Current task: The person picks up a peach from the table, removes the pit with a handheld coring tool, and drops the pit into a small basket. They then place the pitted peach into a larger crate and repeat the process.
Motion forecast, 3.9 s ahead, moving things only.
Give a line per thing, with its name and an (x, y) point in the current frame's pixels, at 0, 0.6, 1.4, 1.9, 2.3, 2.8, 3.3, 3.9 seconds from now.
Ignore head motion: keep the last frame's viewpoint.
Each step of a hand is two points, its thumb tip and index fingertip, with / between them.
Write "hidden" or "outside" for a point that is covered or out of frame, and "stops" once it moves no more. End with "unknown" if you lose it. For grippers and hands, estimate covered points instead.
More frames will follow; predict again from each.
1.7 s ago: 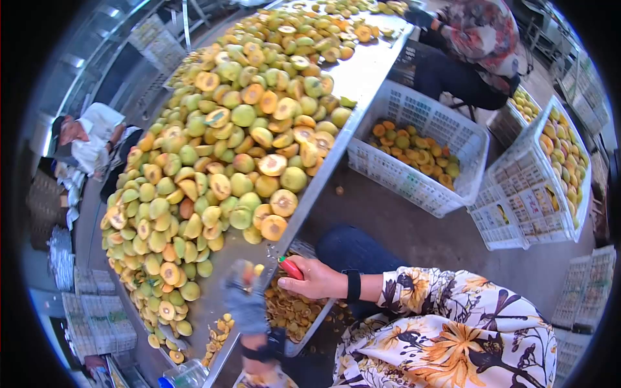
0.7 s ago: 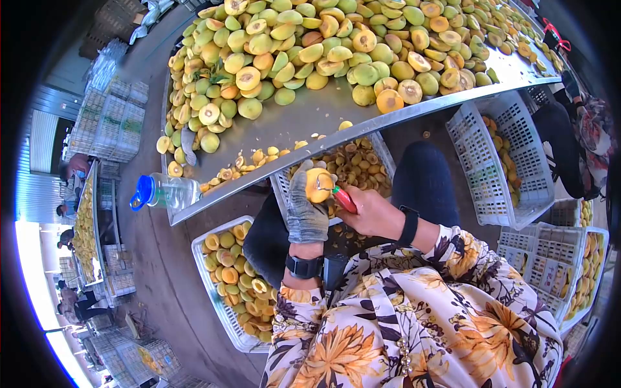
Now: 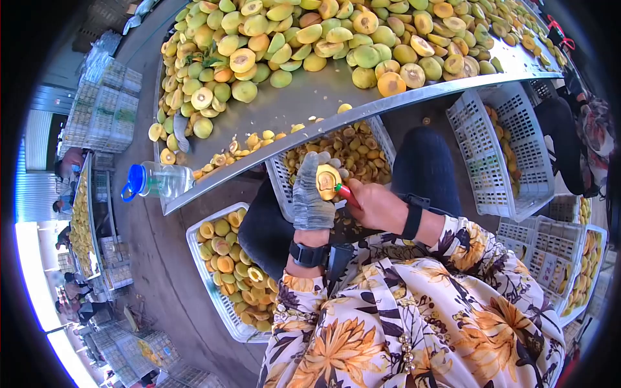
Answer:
red-handled coring tool: (346, 194) (335, 200) (346, 187) (378, 173) (320, 157) (340, 170) (338, 178) (330, 178)
yellow-green peach half: (244, 91) (244, 91) (244, 91) (248, 92) (278, 141) (320, 149) (324, 152) (314, 156)
left hand: (310, 159)/(320, 156) (310, 155)/(309, 151) (220, 188)/(210, 186) (257, 92)/(240, 86) (246, 134)/(273, 126) (293, 143)/(302, 130) (309, 143)/(309, 134) (294, 141)/(300, 135)
right hand: (351, 207)/(353, 195) (338, 226)/(335, 222) (348, 201)/(355, 190) (375, 188)/(379, 177) (318, 174)/(320, 153) (335, 184)/(342, 172) (338, 192)/(341, 178) (332, 192)/(332, 180)

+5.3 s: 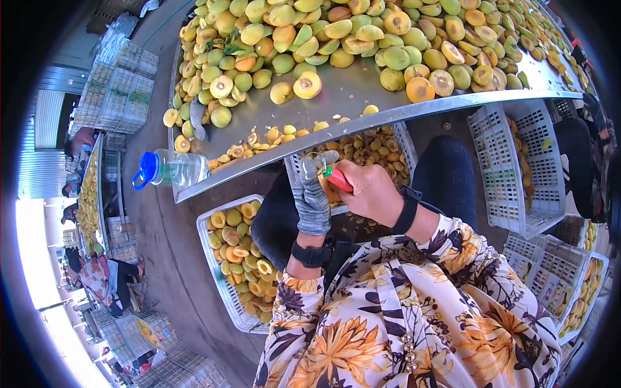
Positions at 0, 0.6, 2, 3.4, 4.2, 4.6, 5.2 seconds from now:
red-handled coring tool: (337, 178) (347, 190) (352, 202) (367, 189) (381, 175) (358, 156) (350, 190)
yellow-green peach half: (329, 182) (322, 176) (341, 182) (245, 253) hidden hidden hidden
yellow peach half: (308, 84) (308, 84) (308, 84) (308, 84) (312, 96) (320, 157) (330, 174)
left hand: (305, 165)/(319, 152) (289, 154)/(318, 153) (332, 160)/(332, 153) (248, 242)/(238, 235) (315, 95)/(300, 83) (317, 145)/(311, 137) (305, 167)/(313, 155)
right hand: (337, 188)/(336, 170) (341, 205)/(344, 191) (350, 231)/(347, 226) (368, 194)/(370, 183) (379, 190)/(388, 185) (342, 171)/(352, 154) (347, 204)/(355, 191)

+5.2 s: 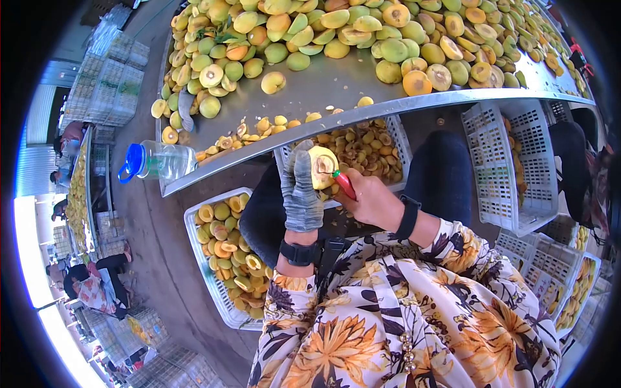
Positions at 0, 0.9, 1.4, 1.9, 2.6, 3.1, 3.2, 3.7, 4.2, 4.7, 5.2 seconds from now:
red-handled coring tool: (343, 183) (339, 195) (337, 202) (332, 202) (323, 218) (315, 207) (314, 206) (343, 181) (380, 180) (335, 153) (348, 169)
yellow peach half: (322, 167) (324, 176) (323, 182) (315, 181) (311, 197) (306, 184) (302, 179) (232, 256) hidden hidden hidden
yellow peach half: (274, 82) (274, 82) (274, 82) (274, 82) (274, 82) (274, 82) (274, 82) (274, 82) (278, 78) (289, 139) (330, 147)
left hand: (297, 158)/(305, 146) (310, 156)/(313, 150) (314, 160)/(320, 156) (301, 163)/(305, 151) (301, 174)/(323, 170) (290, 165)/(308, 159) (278, 160)/(298, 156) (226, 244)/(217, 237) (291, 82)/(274, 66) (263, 120)/(290, 116) (311, 133)/(316, 125)
right hand: (340, 198)/(348, 184) (343, 211)/(341, 204) (338, 225)/(337, 220) (329, 217)/(325, 212) (326, 241)/(321, 236) (318, 226)/(313, 228) (315, 226)/(310, 226) (347, 192)/(352, 182) (372, 193)/(376, 172) (330, 175)/(334, 151) (346, 184)/(351, 170)

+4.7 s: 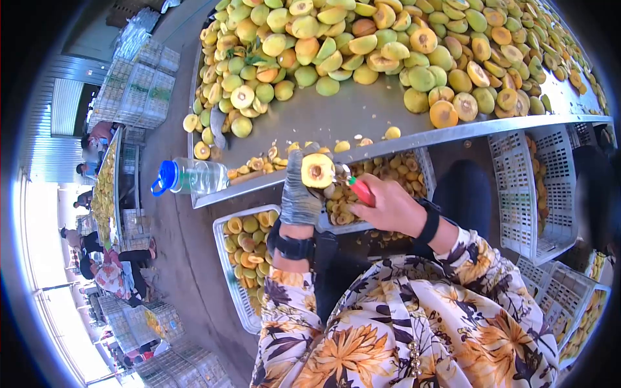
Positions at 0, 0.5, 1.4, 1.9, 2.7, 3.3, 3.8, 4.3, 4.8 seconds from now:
red-handled coring tool: (360, 189) (372, 203) (366, 205) (360, 211) (360, 211) (359, 220) (362, 218) (360, 220) (354, 231)
yellow peach half: (317, 171) (356, 181) (353, 182) (346, 197) (351, 190) (347, 205) (346, 201) (350, 200) (346, 212)
left hand: (293, 154)/(319, 149) (338, 171)/(343, 160) (329, 169)/(342, 161) (335, 173)/(346, 172) (328, 171)/(343, 164) (349, 180)/(357, 181) (338, 175)/(355, 178) (343, 179)/(349, 176) (332, 183)/(351, 194)
right hand: (354, 210)/(359, 186) (369, 217)/(374, 203) (367, 220)/(369, 205) (370, 220)/(366, 208) (363, 222)/(366, 214) (363, 235)/(364, 222) (361, 243)/(360, 239) (360, 241)/(357, 236) (352, 260)/(348, 256)

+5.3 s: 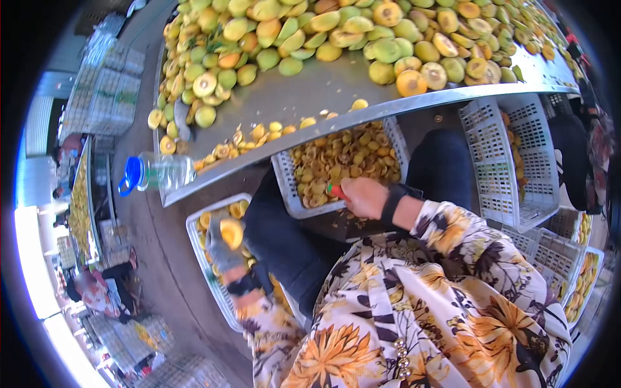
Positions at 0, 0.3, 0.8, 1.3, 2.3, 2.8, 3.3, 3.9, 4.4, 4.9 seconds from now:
red-handled coring tool: (337, 191) (347, 180) (441, 174) (452, 146) (388, 228) (362, 239) (351, 217) (344, 220) (337, 214) (342, 184)
orange-yellow peach half: (411, 83) (411, 83) (405, 80) (397, 76) (334, 245) (325, 227) (327, 206) (327, 202) (315, 198) (321, 203)
left hand: (225, 223)/(210, 214) (248, 156)/(240, 145) (419, 63)/(408, 60) (405, 87)/(394, 77) (308, 233)/(327, 228) (300, 220)/(311, 206) (315, 200)/(313, 189) (318, 192)/(318, 180) (293, 176)/(318, 178) (280, 184)/(313, 176)
right hand: (344, 204)/(344, 190) (348, 197)/(349, 169) (419, 186)/(422, 166) (434, 154)/(439, 137) (377, 248)/(383, 221) (359, 252)/(356, 225) (352, 232)/(357, 218) (347, 236)/(350, 223) (340, 231)/(338, 214) (329, 210)/(329, 194)

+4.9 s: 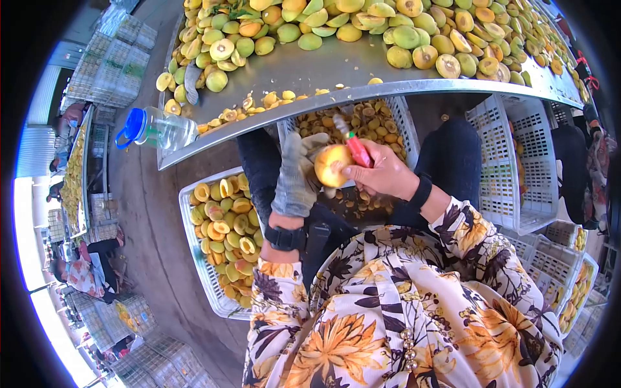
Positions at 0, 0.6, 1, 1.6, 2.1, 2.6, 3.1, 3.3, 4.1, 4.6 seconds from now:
red-handled coring tool: (357, 148) (355, 145) (345, 170) (352, 175) (349, 182) (348, 190) (336, 188) (338, 185) (340, 181) (360, 166)
orange-yellow peach half: (333, 166) (332, 165) (316, 156) (337, 153) (331, 162) (331, 170) (319, 165) (322, 163) (326, 156) (243, 206)
left hand: (294, 137)/(327, 139) (297, 141)/(334, 138) (289, 145)/(303, 133) (317, 142)/(323, 128) (319, 136)/(335, 134) (326, 135)/(340, 147) (306, 135)/(321, 140) (311, 135)/(325, 139) (303, 117)/(334, 129) (225, 197)/(229, 186)
right hand: (342, 173)/(341, 159) (339, 160)/(343, 158) (339, 188)/(353, 176) (351, 191)/(355, 177) (351, 201)/(348, 190) (353, 208)/(351, 200) (337, 205)/(333, 197) (343, 210)/(340, 204) (341, 209)/(332, 204) (368, 173)/(368, 163)

